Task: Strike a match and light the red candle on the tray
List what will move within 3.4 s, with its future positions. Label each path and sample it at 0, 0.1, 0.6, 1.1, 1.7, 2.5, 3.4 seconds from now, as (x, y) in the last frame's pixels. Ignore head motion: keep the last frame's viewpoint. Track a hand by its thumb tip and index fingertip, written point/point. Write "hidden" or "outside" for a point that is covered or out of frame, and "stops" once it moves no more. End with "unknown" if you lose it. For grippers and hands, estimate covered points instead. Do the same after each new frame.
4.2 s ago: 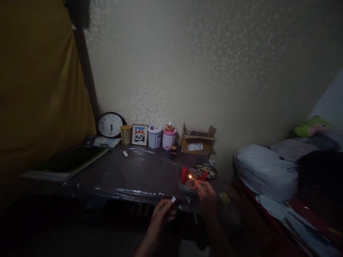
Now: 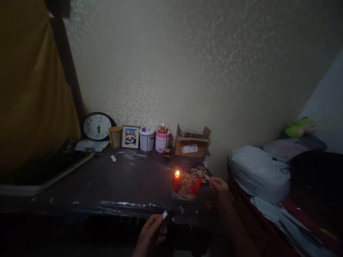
small dark matchbox: (167, 216) (167, 216) (167, 217) (167, 221) (169, 226) (170, 226) (166, 227)
left hand: (162, 215)/(163, 220) (162, 215)/(163, 221) (162, 215)/(163, 221) (161, 221)/(161, 227) (164, 227)/(164, 230) (165, 227)/(164, 231) (166, 229)/(163, 227)
right hand: (210, 177)/(212, 179) (205, 175)/(207, 176) (215, 179)/(214, 183) (175, 221)/(174, 230) (174, 220)/(174, 232) (174, 221)/(174, 232) (168, 228)/(168, 227)

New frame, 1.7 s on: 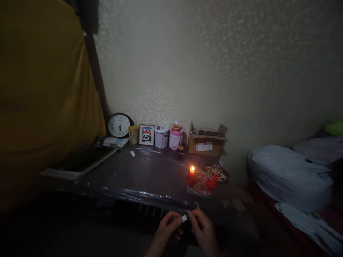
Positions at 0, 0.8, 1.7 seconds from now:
right hand: (191, 213)/(191, 225) (190, 214)/(191, 225) (185, 220)/(184, 219)

